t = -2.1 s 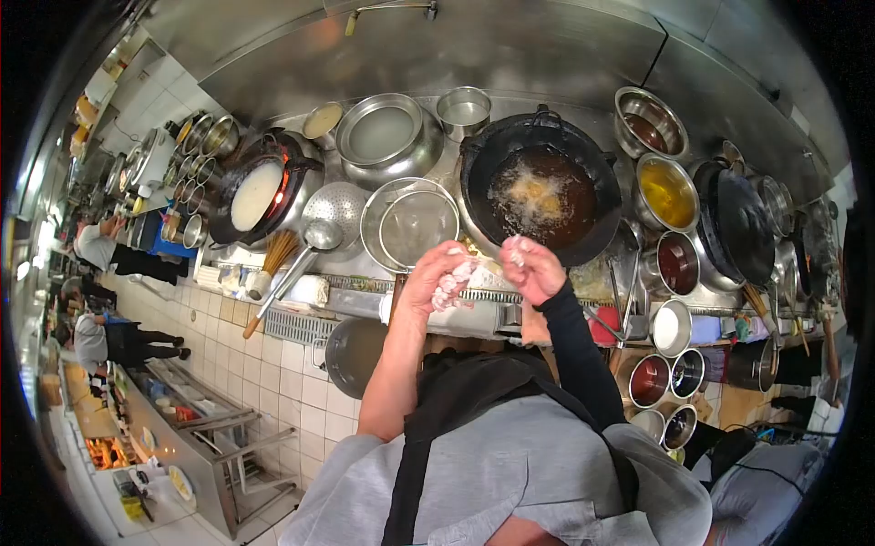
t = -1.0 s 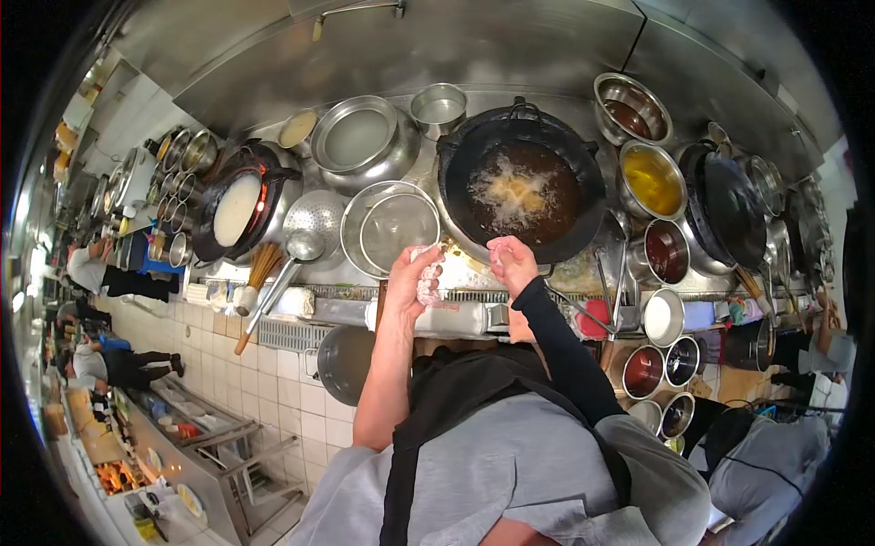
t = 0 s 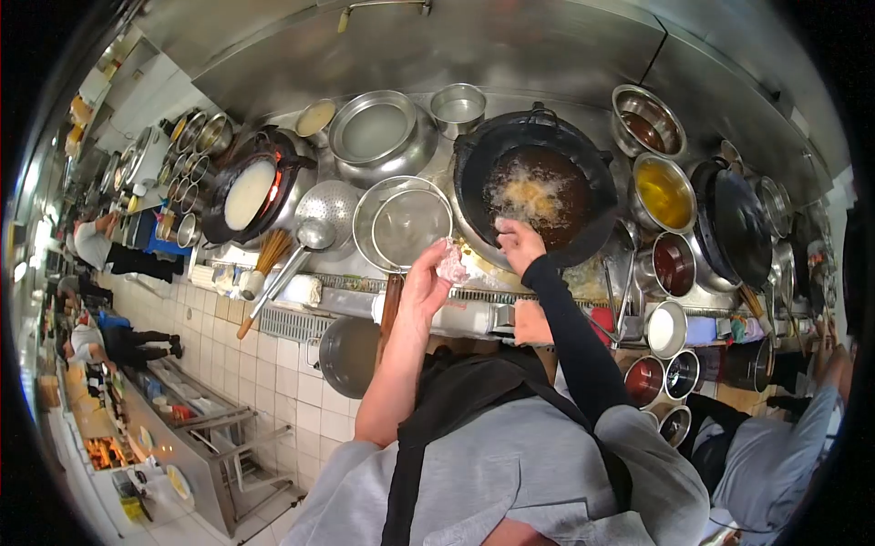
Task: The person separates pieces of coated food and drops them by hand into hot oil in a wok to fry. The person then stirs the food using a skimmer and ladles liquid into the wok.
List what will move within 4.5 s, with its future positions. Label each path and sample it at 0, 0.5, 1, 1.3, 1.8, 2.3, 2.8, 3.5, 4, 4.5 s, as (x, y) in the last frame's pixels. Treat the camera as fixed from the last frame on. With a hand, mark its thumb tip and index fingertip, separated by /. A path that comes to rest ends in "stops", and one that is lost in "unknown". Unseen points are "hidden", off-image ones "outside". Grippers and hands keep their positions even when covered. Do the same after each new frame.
handful of flour-coated meat pieces: (451, 265) (450, 250) (462, 256) (463, 253) (463, 255) (469, 259) (469, 263) (471, 268) (447, 261) (462, 256)
left hand: (443, 244)/(450, 240) (471, 255)/(458, 234) (474, 261)/(464, 241) (469, 253)/(459, 236) (478, 263)/(467, 246) (476, 260)/(467, 246) (473, 265)/(467, 248) (472, 253)/(468, 248) (458, 252)/(452, 243) (478, 257)/(464, 247)
right hand: (501, 237)/(502, 222) (474, 263)/(475, 251) (482, 260)/(479, 254) (494, 245)/(483, 238) (478, 271)/(471, 243) (501, 249)/(495, 243) (486, 259)/(489, 258) (487, 266)/(488, 247) (498, 261)/(497, 235) (487, 266)/(486, 253)

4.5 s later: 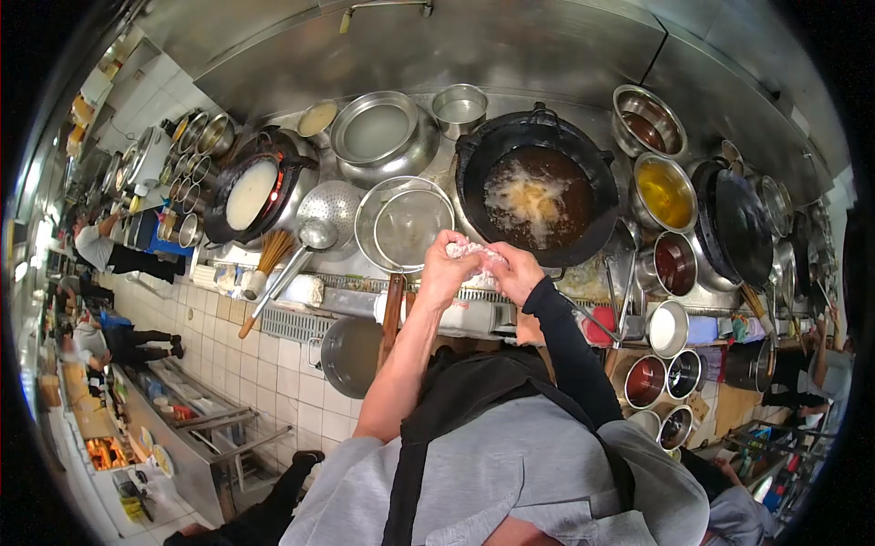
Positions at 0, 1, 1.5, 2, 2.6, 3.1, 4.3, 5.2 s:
flour-coated meat piece: hidden hidden (528, 246) (550, 243) (590, 227) hidden hidden hidden
right hand: (489, 265)/(488, 252) (490, 252)/(489, 254) (529, 250)/(526, 232) (547, 242)/(546, 242) (578, 241)/(584, 229) (480, 283)/(485, 257) (494, 271)/(493, 257) (514, 255)/(508, 259)

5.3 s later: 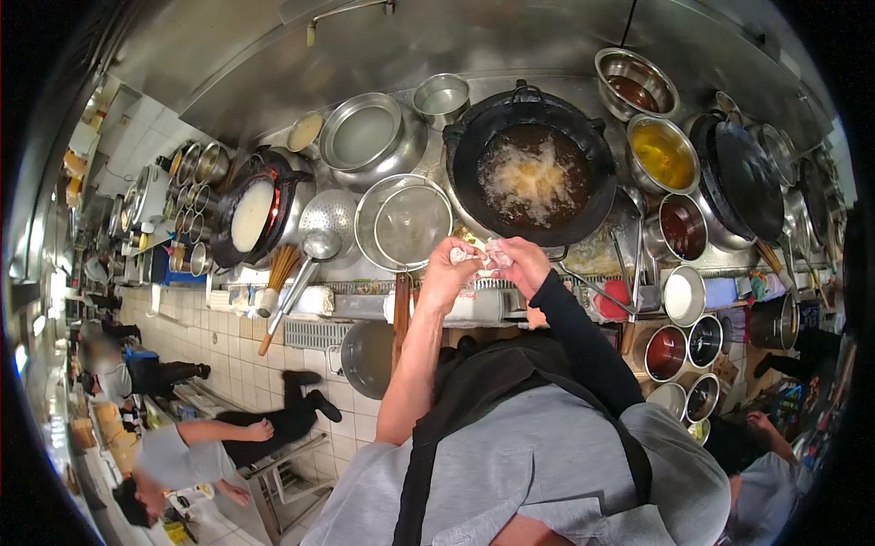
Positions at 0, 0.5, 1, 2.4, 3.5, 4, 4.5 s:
left hand: (482, 260)/(471, 251) (489, 254)/(479, 245) (479, 242)/(473, 248) (483, 253)/(481, 254) (480, 243)/(479, 250) (472, 238)/(475, 243) (489, 256)/(483, 245)
right hand: (504, 242)/(499, 245) (498, 238)/(497, 236) (487, 256)/(480, 243) (495, 240)/(491, 242) (479, 258)/(476, 253) (486, 250)/(483, 248) (501, 237)/(495, 232)

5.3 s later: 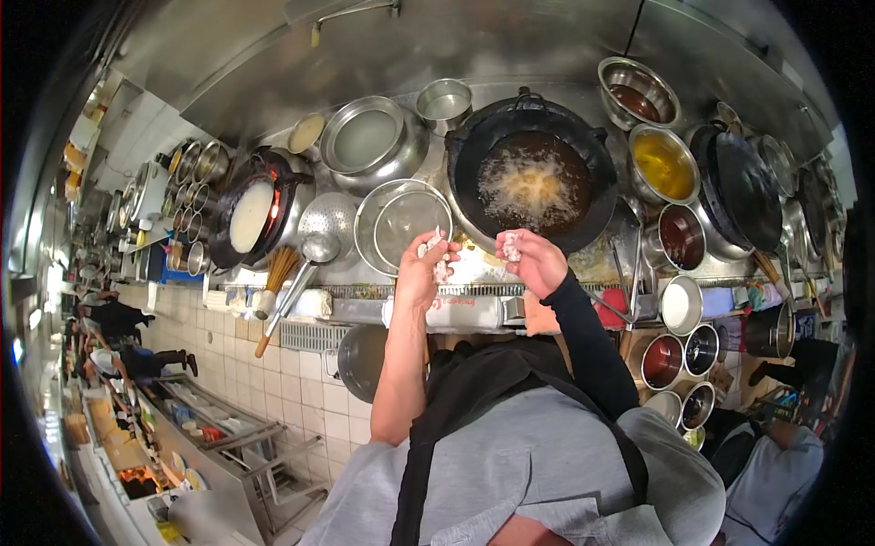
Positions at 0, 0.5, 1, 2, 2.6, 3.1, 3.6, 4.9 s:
handful of flour-coated meat pieces: (437, 255) (442, 272) (437, 261) (463, 266) (462, 261) (475, 269) (478, 266) (447, 267)
flour-coated meat piece: (511, 247) (527, 237) (539, 216) hidden hidden hidden hidden hidden
left hand: (444, 242)/(444, 237) (436, 255)/(432, 251) (439, 264)/(439, 250) (462, 257)/(454, 250) (475, 261)/(470, 251) (471, 258)/(472, 253) (485, 264)/(485, 255) (455, 257)/(453, 256)
right hand: (516, 243)/(507, 239) (525, 238)/(518, 230) (535, 219)/(534, 206) (483, 259)/(479, 249) (482, 255)/(474, 241) (485, 264)/(483, 255) (493, 252)/(489, 253) (524, 242)/(520, 240)

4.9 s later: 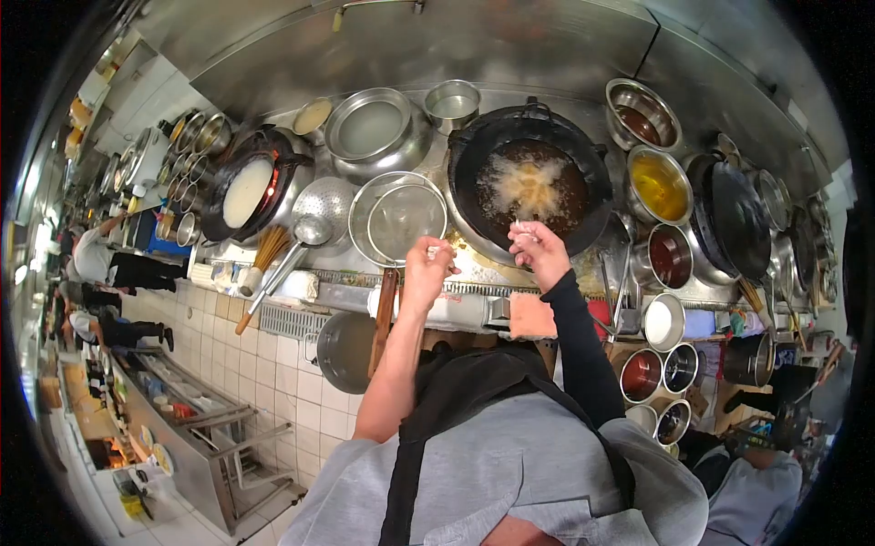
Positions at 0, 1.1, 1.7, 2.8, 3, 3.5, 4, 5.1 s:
handful of flour-coated meat pieces: (442, 257) (442, 264) (446, 250) (472, 252) (478, 249) (483, 251) (479, 258) (475, 248)
flour-coated meat piece: (524, 233) (548, 196) hidden hidden hidden hidden hidden hidden
left hand: (451, 248)/(449, 247) (441, 259)/(443, 249) (462, 249)/(454, 247) (478, 257)/(472, 250) (475, 254)/(473, 244) (476, 253)/(477, 245) (474, 260)/(469, 259) (473, 249)/(473, 256)
right hand: (519, 241)/(515, 239) (546, 198)/(553, 191) (459, 259)/(458, 239) (489, 246)/(487, 232) (488, 250)/(482, 239) (482, 254)/(490, 251) (484, 257)/(482, 260) (478, 249)/(479, 248)

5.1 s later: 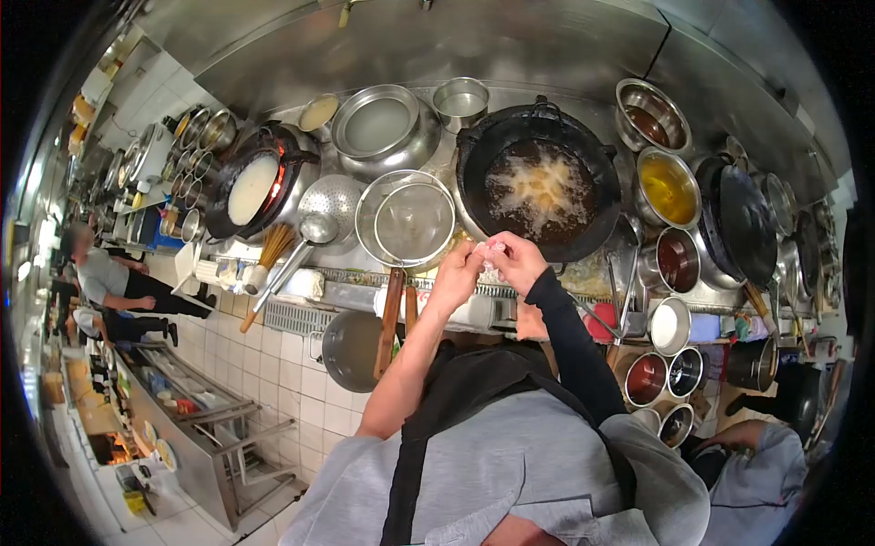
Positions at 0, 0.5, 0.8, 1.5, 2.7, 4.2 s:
handful of flour-coated meat pieces: (484, 251) (442, 254) (457, 257) (478, 261) (453, 265) (485, 262)
flour-coated meat piece: hidden (504, 253) (498, 249) hidden (536, 247) hidden
left hand: (482, 251)/(482, 259) (437, 241)/(443, 239) (451, 243)/(462, 238) (473, 250)/(476, 250) (447, 255)/(450, 245) (489, 258)/(488, 257)
right hand: (488, 252)/(488, 250) (504, 249)/(498, 252) (495, 253)/(493, 252) (490, 254)/(490, 252) (534, 241)/(530, 232) (497, 273)/(493, 253)

